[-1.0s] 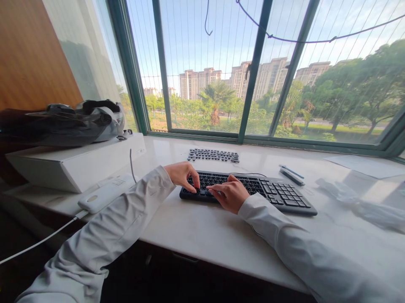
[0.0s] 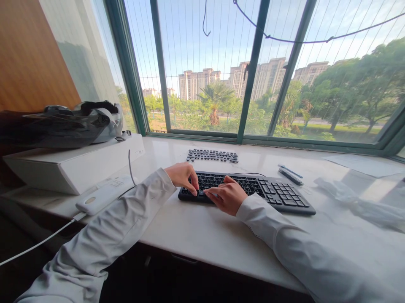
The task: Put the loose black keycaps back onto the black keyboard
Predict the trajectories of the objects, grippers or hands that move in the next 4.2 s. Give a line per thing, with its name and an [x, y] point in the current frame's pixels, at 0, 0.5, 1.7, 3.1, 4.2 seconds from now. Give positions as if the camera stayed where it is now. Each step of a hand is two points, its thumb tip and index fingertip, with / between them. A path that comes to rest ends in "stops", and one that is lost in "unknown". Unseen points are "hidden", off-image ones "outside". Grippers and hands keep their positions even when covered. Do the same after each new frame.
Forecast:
left hand: [197, 195]/[198, 189] [198, 195]/[199, 191] [198, 195]/[198, 190] [192, 173]/[189, 170] [193, 161]/[193, 160]
right hand: [208, 194]/[204, 193] [205, 198]/[199, 195] [204, 198]/[201, 199] [204, 196]/[198, 196] [214, 188]/[217, 191]

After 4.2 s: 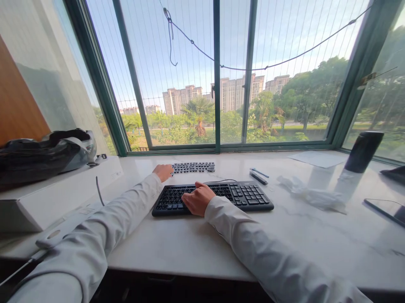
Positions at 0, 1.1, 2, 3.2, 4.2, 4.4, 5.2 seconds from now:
black keycap: [173, 173] [169, 193] [164, 207] stops
left hand: [172, 176]/[173, 174] [168, 196]/[172, 191] [161, 209]/[166, 204] stops
right hand: [186, 200]/[190, 202] [184, 202]/[187, 205] [175, 210]/[174, 210] [173, 213]/[167, 205] stops

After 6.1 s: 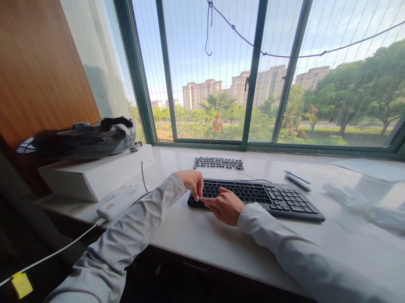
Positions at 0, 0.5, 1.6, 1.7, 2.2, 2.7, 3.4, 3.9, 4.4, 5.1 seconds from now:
black keycap: hidden hidden hidden hidden hidden hidden hidden [202, 172] [197, 192] [194, 197]
left hand: [198, 202]/[201, 197] [199, 202]/[201, 196] [193, 169]/[196, 167] stops
right hand: [209, 205]/[200, 200] [209, 205]/[200, 201] [214, 198]/[211, 195] [215, 198]/[214, 197] [215, 198]/[215, 198] [215, 198]/[215, 198] [215, 198]/[216, 200] [215, 198]/[214, 199] [211, 201]/[208, 199] [209, 204]/[205, 200]

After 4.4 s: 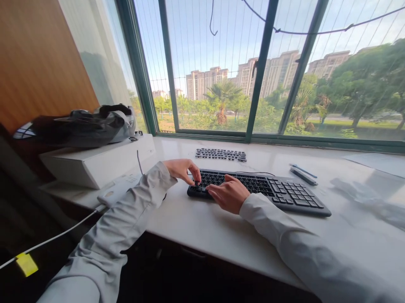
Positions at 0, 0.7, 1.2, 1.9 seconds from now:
right hand: [212, 192]/[209, 190] [209, 195]/[205, 191] [204, 199]/[196, 186] [203, 197]/[196, 189]

